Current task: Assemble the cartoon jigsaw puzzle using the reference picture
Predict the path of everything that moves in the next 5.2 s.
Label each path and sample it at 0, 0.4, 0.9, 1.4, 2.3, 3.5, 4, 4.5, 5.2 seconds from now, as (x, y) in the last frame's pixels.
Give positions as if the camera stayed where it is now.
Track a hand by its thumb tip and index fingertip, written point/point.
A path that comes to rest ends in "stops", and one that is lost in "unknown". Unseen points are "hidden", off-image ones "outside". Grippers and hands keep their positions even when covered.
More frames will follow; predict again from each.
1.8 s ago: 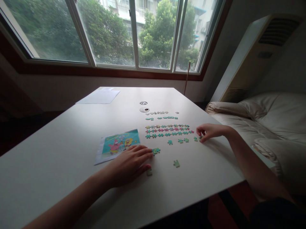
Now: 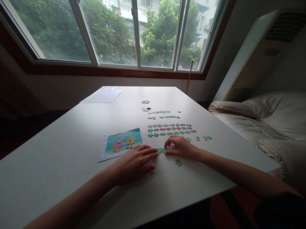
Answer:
cartoon reference picture: (122, 143) (122, 143) (122, 143) (122, 143) (127, 145) (120, 148) stops
left hand: (154, 167)/(160, 157) (154, 167)/(161, 156) (154, 167)/(160, 156) (151, 159)/(154, 146) (145, 154)/(137, 142) (141, 151)/(131, 147) (155, 164)/(155, 152) (157, 170)/(159, 155) (157, 170)/(160, 155)
right hand: (165, 154)/(166, 149) (166, 153)/(165, 149) (167, 150)/(166, 150) (168, 149)/(166, 150) (168, 150)/(166, 150) (168, 146)/(167, 147) (205, 136)/(202, 134) (207, 141)/(203, 136) (190, 143)/(188, 140)

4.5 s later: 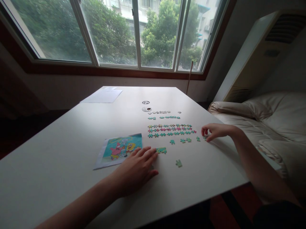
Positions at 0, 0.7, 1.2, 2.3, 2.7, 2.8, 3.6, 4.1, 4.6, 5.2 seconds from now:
green puzzle piece: (189, 140) (189, 141) (191, 145) (168, 152) (168, 152) (168, 152) (167, 149) stops
green puzzle piece: (205, 137) (205, 137) (205, 137) (205, 137) (205, 137) (205, 137) (205, 137) (205, 137) (183, 139) (173, 149)
left hand: (157, 171)/(159, 156) (157, 172)/(160, 156) (157, 171)/(160, 156) (157, 173)/(161, 158) (157, 173)/(160, 158) (158, 173)/(161, 158) (154, 165)/(156, 152) (153, 166)/(157, 156) stops
right hand: (208, 142)/(204, 137) (190, 144)/(188, 141) (193, 147)/(191, 143) (172, 151)/(171, 149) (171, 151)/(171, 152) (171, 151)/(170, 153) (207, 139)/(201, 135) (207, 141)/(204, 137) (185, 142)/(182, 140) (177, 151)/(173, 149)

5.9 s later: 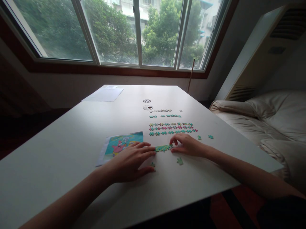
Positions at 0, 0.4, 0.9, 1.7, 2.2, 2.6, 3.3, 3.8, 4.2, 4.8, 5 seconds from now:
green puzzle piece: (183, 139) (183, 139) (183, 139) (183, 139) (183, 139) (183, 139) (183, 139) (180, 143) (179, 145) (174, 146) (174, 146)
green puzzle piece: (211, 137) (211, 137) (211, 137) (211, 137) (196, 138) (192, 138) hidden hidden hidden hidden hidden
right hand: (172, 151)/(172, 146) (172, 151)/(171, 146) (171, 149)/(170, 146) (204, 136)/(201, 134) (200, 141)/(199, 138) (195, 141)/(194, 139) (185, 142)/(182, 139) (183, 144)/(182, 142) (181, 150)/(179, 146) (175, 150)/(175, 145) (176, 150)/(174, 145)

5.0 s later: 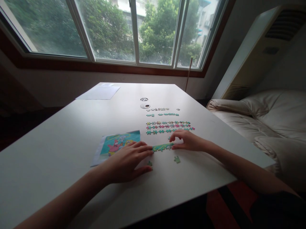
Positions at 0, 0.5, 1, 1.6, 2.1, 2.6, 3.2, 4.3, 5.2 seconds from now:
green puzzle piece: hidden hidden (189, 136) (186, 137) (184, 140) (185, 140) (183, 141) (174, 145) (173, 145)
green and teal puzzle piece: (195, 136) (195, 136) (195, 136) hidden hidden hidden hidden hidden (187, 139)
right hand: (173, 148)/(172, 144) (180, 138)/(178, 139) (196, 138)/(194, 135) (189, 139)/(185, 138) (187, 142)/(186, 139) (186, 146)/(184, 141) (185, 146)/(184, 140) (176, 146)/(175, 144) (190, 138)/(186, 140)

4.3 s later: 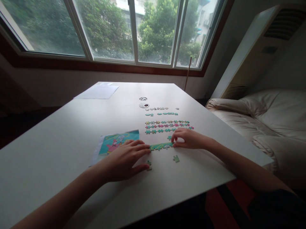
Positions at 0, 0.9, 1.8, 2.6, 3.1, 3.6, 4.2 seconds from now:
green puzzle piece: (152, 148) (151, 148) (151, 148) (151, 148) (151, 148) (151, 146) (148, 143)
green and teal puzzle piece: hidden (185, 138) (180, 141) (175, 142) (175, 143) (176, 143) (173, 139)
teal puzzle piece: (169, 138) (169, 138) (169, 138) (169, 138) (169, 138) (178, 135) (177, 137)
left hand: (148, 167)/(153, 154) (147, 166)/(152, 154) (147, 166)/(152, 154) (147, 166)/(152, 153) (147, 166)/(152, 154) (147, 163)/(151, 153) (145, 158)/(148, 148)
right hand: (174, 145)/(174, 143) (189, 137)/(185, 139) (181, 145)/(181, 141) (175, 143)/(176, 142) (174, 143)/(174, 142) (178, 136)/(177, 138) (177, 139)/(174, 137)

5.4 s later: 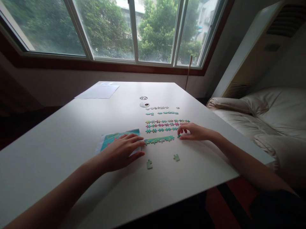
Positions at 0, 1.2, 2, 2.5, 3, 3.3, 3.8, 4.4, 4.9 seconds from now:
teal edge puzzle piece: (177, 113) (177, 113) (177, 113) (177, 112) (183, 124) (188, 134) (189, 135) (184, 138) (178, 132)
right hand: (181, 139)/(180, 137) (179, 138)/(179, 136) (180, 115)/(179, 114) (176, 115)/(177, 113) (185, 130)/(185, 128) (187, 136)/(191, 135) (192, 141)/(191, 137) (186, 141)/(184, 138) (181, 134)/(179, 133)

